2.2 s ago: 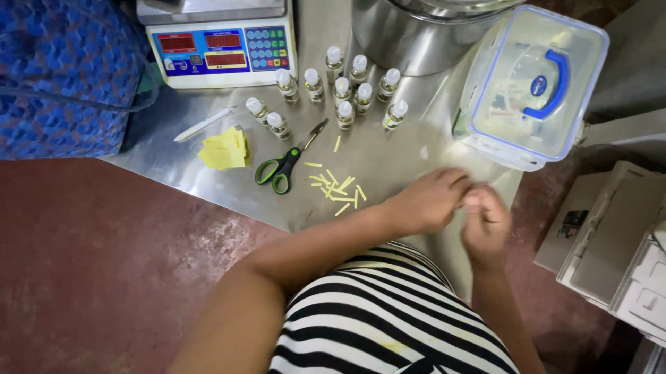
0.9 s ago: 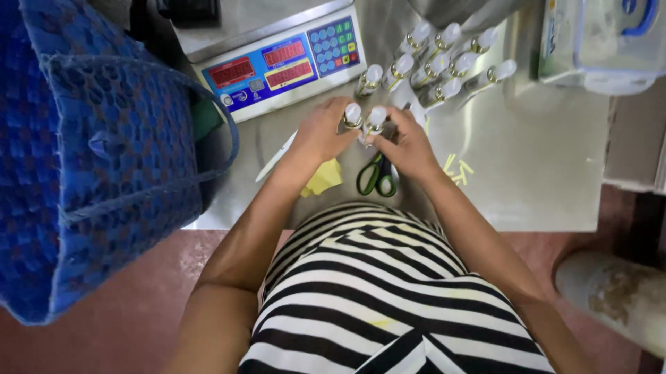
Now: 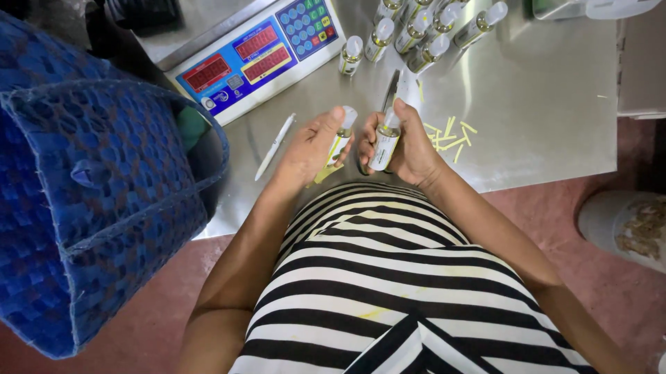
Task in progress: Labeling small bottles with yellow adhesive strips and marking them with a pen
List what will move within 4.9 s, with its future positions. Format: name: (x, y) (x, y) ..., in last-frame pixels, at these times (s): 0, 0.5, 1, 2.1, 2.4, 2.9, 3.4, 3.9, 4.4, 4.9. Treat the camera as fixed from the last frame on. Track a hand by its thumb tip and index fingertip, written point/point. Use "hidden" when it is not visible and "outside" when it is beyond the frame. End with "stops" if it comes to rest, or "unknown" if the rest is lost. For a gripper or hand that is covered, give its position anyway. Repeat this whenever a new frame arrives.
small clear bottle with white label: (339, 137) (326, 124) (332, 121) (336, 116) (356, 117) (359, 124) (351, 121) (338, 107) stops
small clear bottle with white label: (386, 140) (366, 128) (360, 124) (387, 133) (388, 123) (398, 125) (387, 121) (364, 113) stops
small clear bottle with white label: (351, 55) (351, 55) (351, 55) (351, 55) (351, 55) (351, 55) (351, 55) (351, 55) (355, 57) (356, 70)
left hand: (341, 105)/(355, 137) (313, 103)/(347, 111) (326, 115)/(330, 99) (336, 112)/(339, 96) (360, 135)/(346, 100) (368, 142)/(357, 109) (353, 140)/(349, 109) (323, 129)/(323, 93) (357, 53)/(361, 36) (364, 44)/(341, 46)
right hand: (401, 98)/(370, 138) (390, 104)/(348, 114) (368, 128)/(355, 109) (399, 118)/(369, 118) (385, 119)/(378, 106) (385, 119)/(385, 104) (372, 122)/(379, 102) (347, 124)/(351, 101) (376, 122)/(388, 83) (384, 122)/(390, 94)

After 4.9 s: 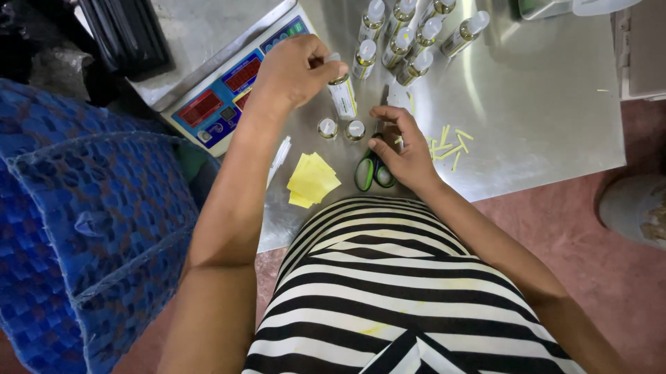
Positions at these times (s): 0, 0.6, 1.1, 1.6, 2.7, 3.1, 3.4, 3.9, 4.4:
small clear bottle with white label: (355, 131) (361, 126) (392, 144) (373, 160) (352, 181) (345, 197) (342, 211) (356, 223) (354, 214)
white pen: (279, 160) hidden hidden (278, 162) (304, 169) (235, 188) (253, 209) (292, 227) (282, 214)
left hand: (344, 66)/(322, 69) (348, 91)/(331, 79) (301, 117)/(291, 118) (279, 172)/(265, 172) (336, 198)/(328, 171) (297, 194)/(295, 171) (236, 190)/(307, 201) (344, 210)/(336, 205) (347, 194)/(321, 209)
right hand: (372, 139)/(375, 112) (358, 140)/(360, 116) (391, 162)/(398, 130) (372, 179)/(379, 141) (352, 205)/(355, 161) (342, 221)/(335, 183) (336, 232)/(331, 206) (351, 240)/(347, 217) (341, 228)/(332, 208)

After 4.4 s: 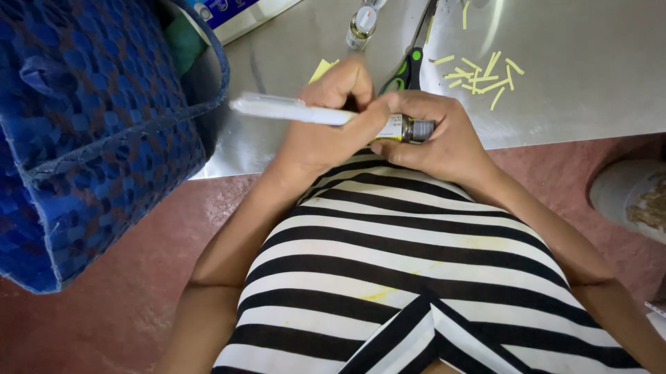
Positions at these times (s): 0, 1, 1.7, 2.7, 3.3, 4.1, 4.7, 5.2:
white pen: (306, 112) (314, 89) (318, 90) (315, 89) (317, 91) (311, 92) (314, 94) (318, 95)

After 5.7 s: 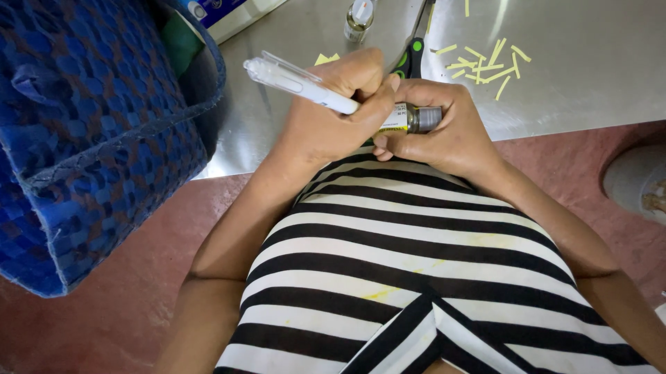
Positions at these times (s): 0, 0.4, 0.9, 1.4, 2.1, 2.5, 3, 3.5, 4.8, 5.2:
left hand: (393, 78)/(355, 102) (396, 79)/(357, 103) (401, 84)/(360, 106) (407, 85)/(361, 108) (391, 82)/(353, 106) (390, 81)/(351, 105) (397, 80)/(352, 105) stops

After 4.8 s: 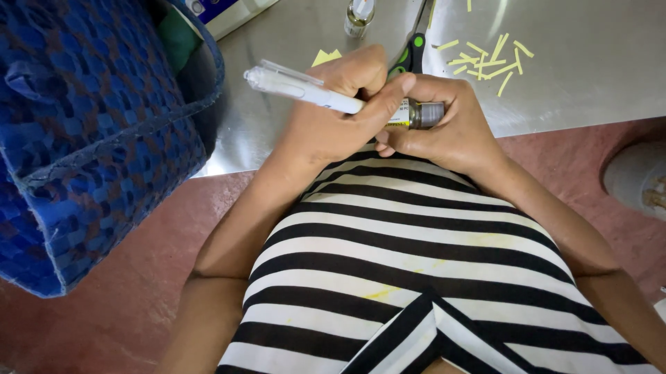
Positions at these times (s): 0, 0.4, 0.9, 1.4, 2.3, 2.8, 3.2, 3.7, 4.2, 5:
small clear bottle with white label: (359, 15) (359, 15) (359, 15) (359, 15) (359, 15) (359, 15) (359, 15) (359, 15) (349, 47) (368, 86)
small clear bottle with white label: (402, 114) (401, 114) (401, 113) (402, 112) (395, 113) (403, 67) (400, 34) (393, 27) stops
white pen: (313, 92) (314, 87) (318, 88) (320, 90) (290, 69) (242, 95) (242, 102) (232, 101) (191, 104) (242, 73)
left hand: (406, 78)/(362, 103) (403, 76)/(360, 98) (400, 76)/(361, 100) (402, 76)/(362, 100) (390, 62)/(353, 87) (310, 64)/(293, 91) (309, 71)/(284, 98) (300, 67)/(275, 96) (267, 59)/(252, 87) (343, 26)/(307, 59)
right hand: (375, 134)/(378, 125) (377, 136)/(376, 119) (375, 137)/(375, 119) (376, 133)/(380, 122) (378, 137)/(372, 104) (396, 86)/(401, 57) (393, 54)/(401, 22) (365, 51)/outside (358, 69)/(355, 31) (363, 91)/(351, 67)

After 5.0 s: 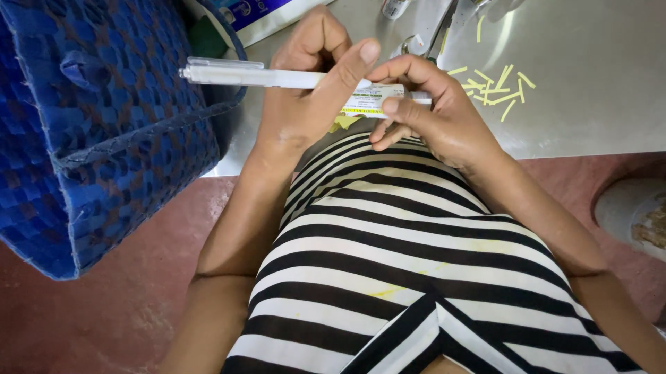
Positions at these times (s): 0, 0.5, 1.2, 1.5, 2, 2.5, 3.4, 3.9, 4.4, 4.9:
small clear bottle with white label: (383, 101) (376, 103) (384, 114) (390, 120) (398, 138) stops
white pen: (276, 78) (266, 84) (284, 88) (290, 93) (316, 106) stops
left hand: (372, 44)/(336, 71) (354, 51)/(321, 80) (384, 77)/(335, 95) (388, 82)/(341, 102) (396, 103)/(357, 121) stops
right hand: (381, 104)/(370, 81) (372, 123)/(368, 89) (375, 140)/(379, 95) (382, 141)/(383, 102) (387, 154)/(385, 146) (389, 157)/(379, 140) (387, 157)/(378, 144) (388, 157)/(380, 145) (389, 158)/(374, 140) (389, 157)/(379, 144)

